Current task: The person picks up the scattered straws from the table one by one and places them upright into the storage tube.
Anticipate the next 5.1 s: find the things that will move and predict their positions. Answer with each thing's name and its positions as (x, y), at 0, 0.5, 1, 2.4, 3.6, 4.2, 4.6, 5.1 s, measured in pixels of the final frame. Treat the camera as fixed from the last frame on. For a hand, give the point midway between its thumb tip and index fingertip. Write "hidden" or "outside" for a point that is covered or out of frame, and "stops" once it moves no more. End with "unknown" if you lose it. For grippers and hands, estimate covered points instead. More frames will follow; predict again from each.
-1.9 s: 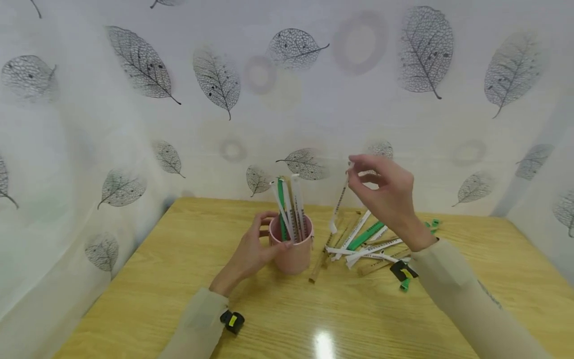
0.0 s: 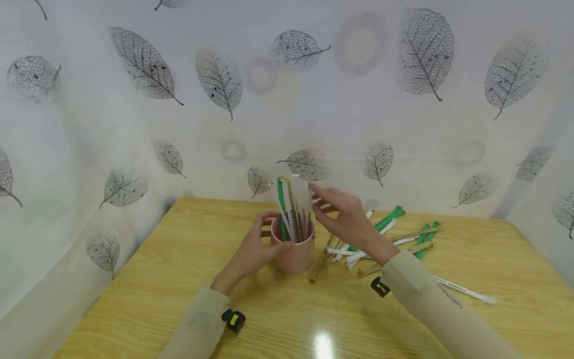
white paper-wrapped straw: (362, 254) (362, 254) (375, 249) (356, 219) (310, 206) (307, 216) (306, 217) (302, 211)
right hand: (312, 198) (335, 231) (352, 260) (351, 197) (312, 180) (306, 195) (305, 198) (319, 203)

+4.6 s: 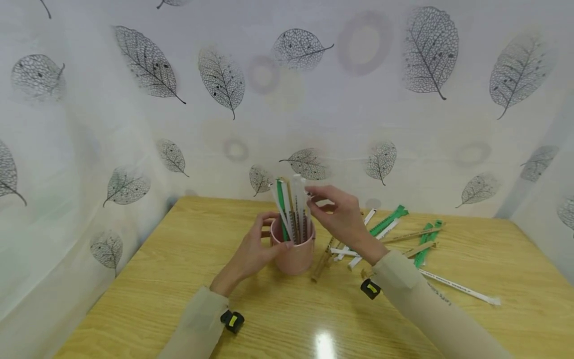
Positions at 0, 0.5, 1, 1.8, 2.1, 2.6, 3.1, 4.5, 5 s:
white paper-wrapped straw: (460, 287) (460, 287) (460, 287) (428, 274) (401, 253) (427, 271) (401, 252) (379, 217) (342, 198)
right hand: (307, 197) (322, 202) (372, 241) (384, 259) (384, 253) (379, 234) (383, 216) (385, 180) (349, 155)

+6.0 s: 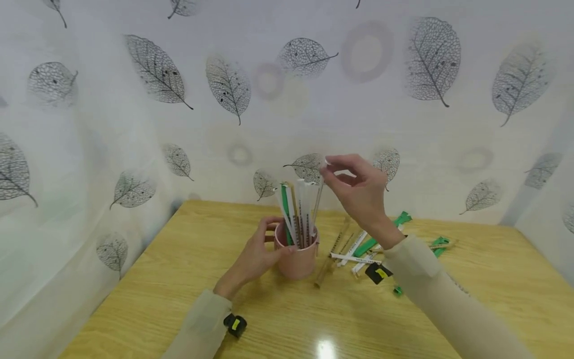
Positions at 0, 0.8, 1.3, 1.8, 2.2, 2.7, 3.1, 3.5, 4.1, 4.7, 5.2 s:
white paper-wrapped straw: (318, 199) (313, 219) hidden hidden hidden hidden hidden hidden hidden hidden hidden
brown paper-wrapped straw: (391, 264) (391, 264) (391, 264) (389, 263) (388, 263) (386, 262) (384, 261) (380, 253) (368, 236) (356, 215) (340, 197)
right hand: (323, 169) (315, 204) (319, 219) (359, 263) (365, 273) (363, 271) (361, 260) (367, 246) (363, 230) (354, 194) (344, 171)

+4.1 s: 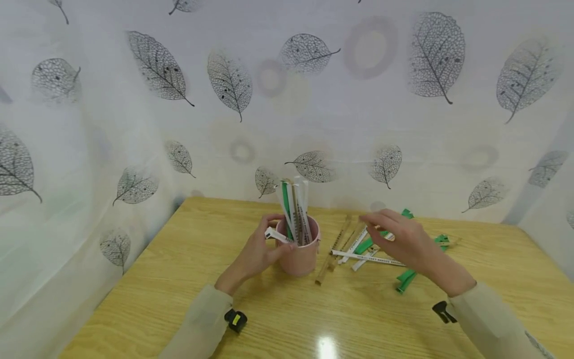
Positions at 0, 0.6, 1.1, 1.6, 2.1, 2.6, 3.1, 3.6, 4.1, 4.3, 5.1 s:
brown paper-wrapped straw: (369, 233) (357, 212) (342, 194) (323, 194) (314, 209) (311, 213) (290, 221) stops
white paper-wrapped straw: (372, 259) (372, 259) (372, 259) (372, 259) (372, 259) (372, 259) (372, 259) (372, 259) (351, 258) (353, 261) (363, 245)
right hand: (364, 227) (356, 192) (345, 168) (327, 166) (312, 193) (312, 203) (358, 230) (358, 255) (343, 259) (345, 263) (347, 238)

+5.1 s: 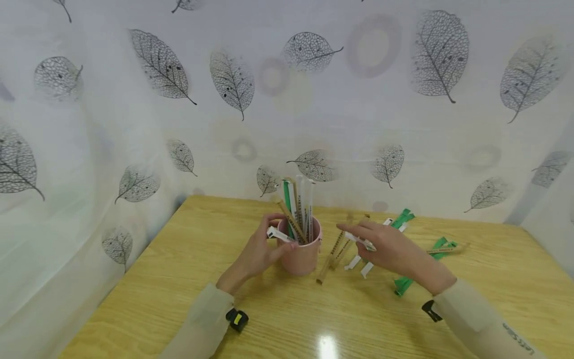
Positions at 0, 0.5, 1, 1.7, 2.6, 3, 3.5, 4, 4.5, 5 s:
white paper-wrapped straw: (366, 244) (381, 245) (392, 225) (358, 193) (317, 204) (314, 212) stops
white paper-wrapped straw: (361, 254) (361, 254) (361, 254) (361, 254) (361, 254) (361, 254) (361, 254) (361, 254) (372, 246) (363, 243)
right hand: (349, 238) (364, 216) (396, 195) (368, 156) (322, 173) (316, 195) (319, 197) (345, 253) (356, 267) (351, 245)

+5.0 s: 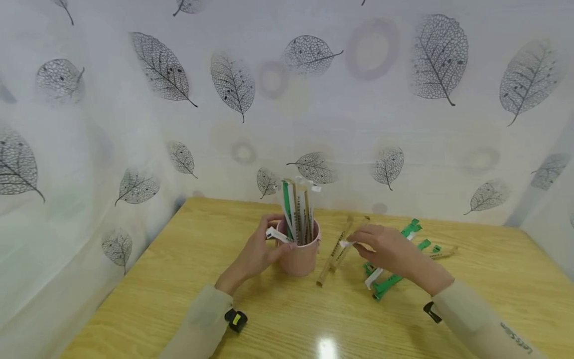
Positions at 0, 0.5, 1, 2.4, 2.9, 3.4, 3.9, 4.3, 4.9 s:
white paper-wrapped straw: (363, 245) (372, 231) (365, 225) (315, 212) (318, 220) stops
brown paper-wrapped straw: (437, 255) (437, 255) (437, 255) (437, 255) (437, 255) (437, 255) (416, 260) (416, 260) (411, 252)
right hand: (351, 247) (355, 216) (357, 201) (316, 191) (318, 209) (342, 220) (378, 266) (379, 270) (376, 250)

